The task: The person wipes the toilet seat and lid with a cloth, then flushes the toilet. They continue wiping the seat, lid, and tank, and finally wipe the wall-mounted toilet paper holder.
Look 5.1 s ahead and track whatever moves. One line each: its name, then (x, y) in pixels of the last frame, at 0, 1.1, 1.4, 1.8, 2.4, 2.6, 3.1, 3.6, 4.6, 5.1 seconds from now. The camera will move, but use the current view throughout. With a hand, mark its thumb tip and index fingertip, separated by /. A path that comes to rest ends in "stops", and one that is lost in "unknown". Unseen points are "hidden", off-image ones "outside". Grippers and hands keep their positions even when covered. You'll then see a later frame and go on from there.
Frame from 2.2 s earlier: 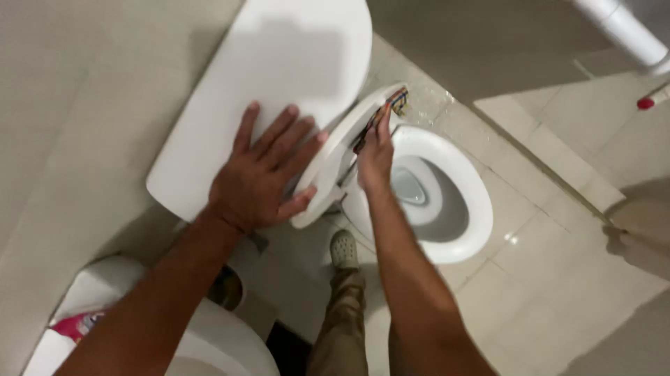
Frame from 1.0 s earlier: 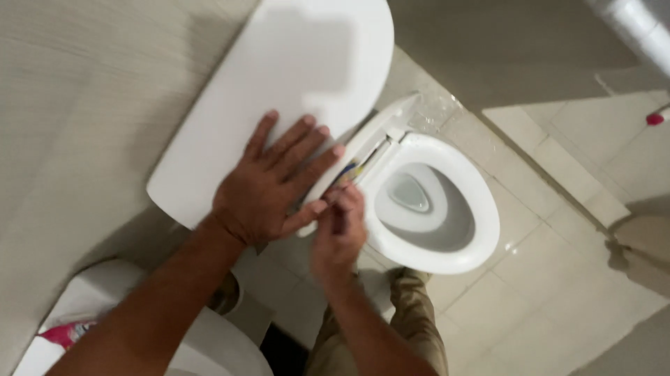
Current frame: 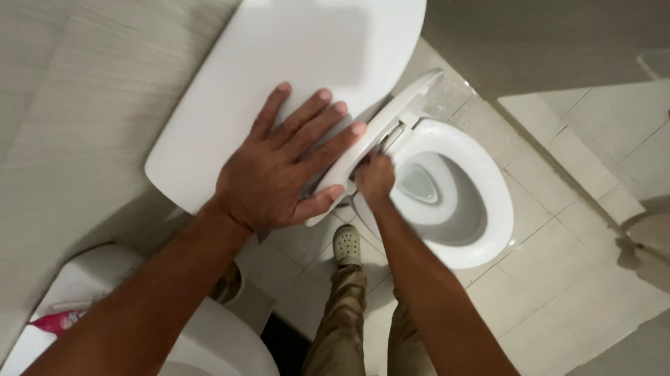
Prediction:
yellow plaid cloth: (365, 163) (401, 135) (371, 169) (346, 207) (393, 195) (398, 199) (406, 205) (391, 149) (378, 187) (390, 218)
right hand: (367, 163)/(368, 157) (396, 130)/(393, 132) (369, 157)/(368, 165) (341, 199)/(336, 204) (409, 197)/(406, 181) (323, 217)/(331, 191) (410, 199)/(413, 196) (374, 172)/(386, 146) (346, 204)/(377, 188) (364, 251)/(383, 224)

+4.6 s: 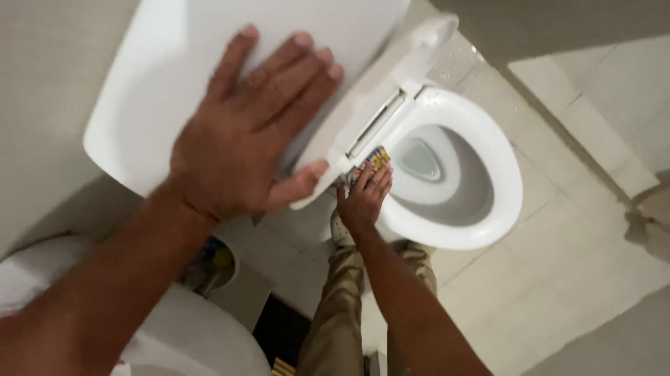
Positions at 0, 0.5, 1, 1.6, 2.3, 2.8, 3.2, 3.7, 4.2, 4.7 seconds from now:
yellow plaid cloth: (371, 165) (384, 198) (426, 232) (511, 207) (486, 113) (433, 100) (438, 112) (430, 97) (475, 124) (498, 209)
left hand: (325, 161)/(333, 72) (324, 173)/(336, 75) (324, 174)/(332, 75) (317, 180)/(321, 76) (330, 183)/(328, 79) (332, 176)/(330, 79) (322, 175)/(326, 83) (332, 176)/(336, 77) (328, 178)/(331, 77) (317, 175)/(324, 83)
right hand: (337, 184)/(370, 165) (358, 234)/(377, 204) (400, 258)/(425, 228) (482, 205)/(524, 212) (460, 116)/(497, 109) (417, 129)/(422, 99) (446, 123)/(452, 106) (428, 120)/(435, 87) (468, 153)/(483, 118) (494, 225)/(509, 205)

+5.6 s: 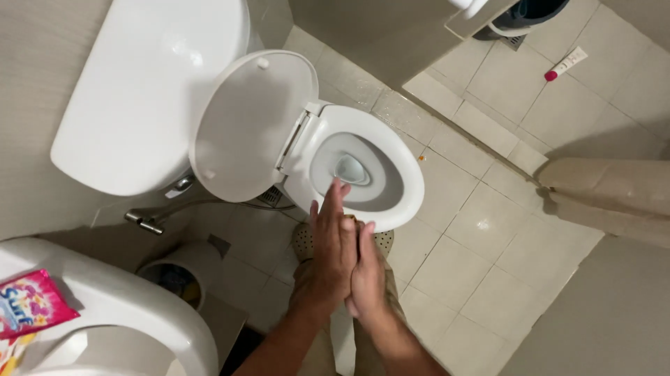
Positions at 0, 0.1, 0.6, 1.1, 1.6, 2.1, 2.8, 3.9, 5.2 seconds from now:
yellow plaid cloth: (353, 221) (358, 229) (362, 222) (349, 210) (408, 189) (492, 266) (479, 261) (331, 244) (303, 230)
white toilet seat ring: (356, 169) (356, 169) (356, 169) (356, 169) (356, 169) (361, 163) (323, 145) (238, 128) (238, 128)
left hand: (348, 225)/(337, 184) (343, 228)/(335, 188) (292, 235)/(290, 210) (307, 246)/(301, 225) (393, 233)/(386, 211) (385, 238)/(394, 203) (299, 212)/(282, 185) (312, 242)/(329, 241) (183, 202)/(209, 213)
right hand: (369, 225)/(347, 201) (367, 219)/(347, 200) (358, 194)/(341, 227) (333, 188)/(334, 223) (396, 194)/(403, 168) (494, 261)/(494, 251) (487, 259)/(489, 275) (344, 240)/(349, 214) (422, 227)/(421, 231)

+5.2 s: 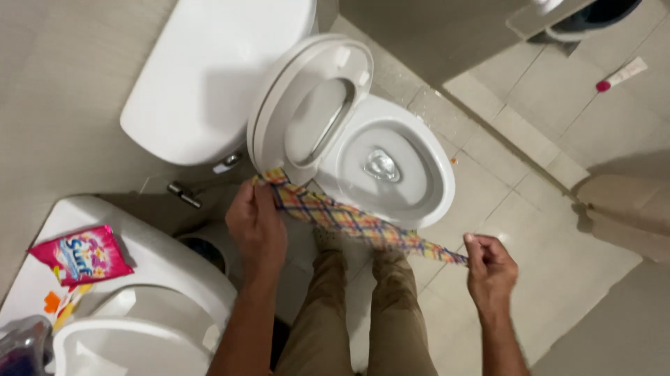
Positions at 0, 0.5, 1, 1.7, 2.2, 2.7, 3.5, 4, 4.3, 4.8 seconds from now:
yellow plaid cloth: (356, 221) (383, 189) (412, 253) (439, 240) (419, 227) (395, 228) (401, 212) (348, 47) (353, 66) (364, 58)
left hand: (252, 182)/(273, 195) (368, 216)/(379, 214) (404, 286)/(392, 259) (347, 208)/(353, 198) (363, 217)/(370, 228) (336, 215)/(324, 206) (414, 257)/(409, 217) (321, 57)/(326, 16) (320, 67)/(322, 14) (314, 78)/(323, 24)
right hand: (471, 232)/(469, 237) (434, 235)/(444, 210) (457, 255)/(452, 261) (512, 267)/(504, 266) (477, 238)/(494, 210) (466, 267)/(480, 241) (425, 213)/(398, 198) (334, 78)/(340, 54) (333, 101)/(327, 92) (363, 54)/(372, 48)

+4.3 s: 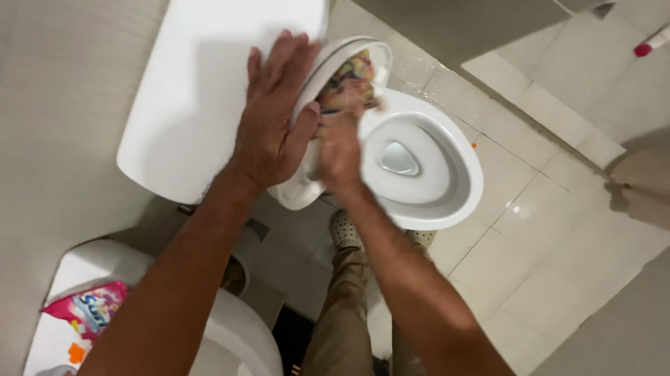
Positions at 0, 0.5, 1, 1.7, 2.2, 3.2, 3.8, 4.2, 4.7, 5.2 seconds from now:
yellow plaid cloth: (349, 84) (360, 72) (361, 62) (318, 119) (307, 140) (297, 172) (348, 132) (371, 55) (367, 32) (384, 63)
left hand: (310, 104)/(307, 43) (304, 119)/(309, 54) (295, 116)/(302, 55) (290, 110)/(303, 66) (289, 115)/(304, 72) (286, 110)/(297, 70) (313, 127)/(312, 64) (308, 123)/(316, 55) (306, 120)/(314, 55) (303, 122)/(312, 59)
right hand: (329, 126)/(322, 113) (359, 67)/(368, 59) (356, 73)/(360, 58) (310, 139)/(308, 139) (294, 165)/(291, 161) (286, 186)/(290, 192) (353, 129)/(349, 122) (366, 80)/(358, 77) (376, 45)/(372, 30) (371, 78)/(374, 67)

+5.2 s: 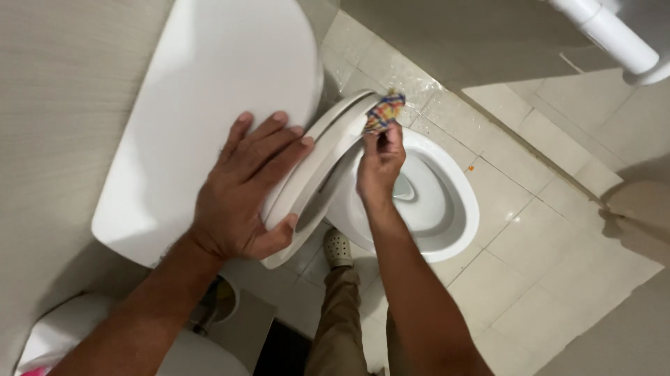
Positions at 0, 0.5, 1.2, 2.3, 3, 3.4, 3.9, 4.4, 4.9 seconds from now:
yellow plaid cloth: (384, 113) (384, 124) (387, 113) (380, 127) (387, 126) (390, 103) (386, 83) (313, 151) (405, 101)
left hand: (294, 212)/(306, 140) (294, 211)/(304, 139) (295, 211)/(305, 139) (293, 206)/(303, 130) (294, 211)/(304, 134) (291, 214)/(298, 132) (286, 208)/(296, 134) (285, 213)/(287, 134) (286, 213)/(290, 141)
right hand: (370, 126)/(374, 117) (390, 118)/(393, 119) (387, 126)/(380, 121) (375, 133)/(375, 130) (380, 130)/(381, 128) (390, 97)/(386, 102) (386, 101)/(380, 99) (320, 183)/(296, 178) (394, 118)/(397, 105)

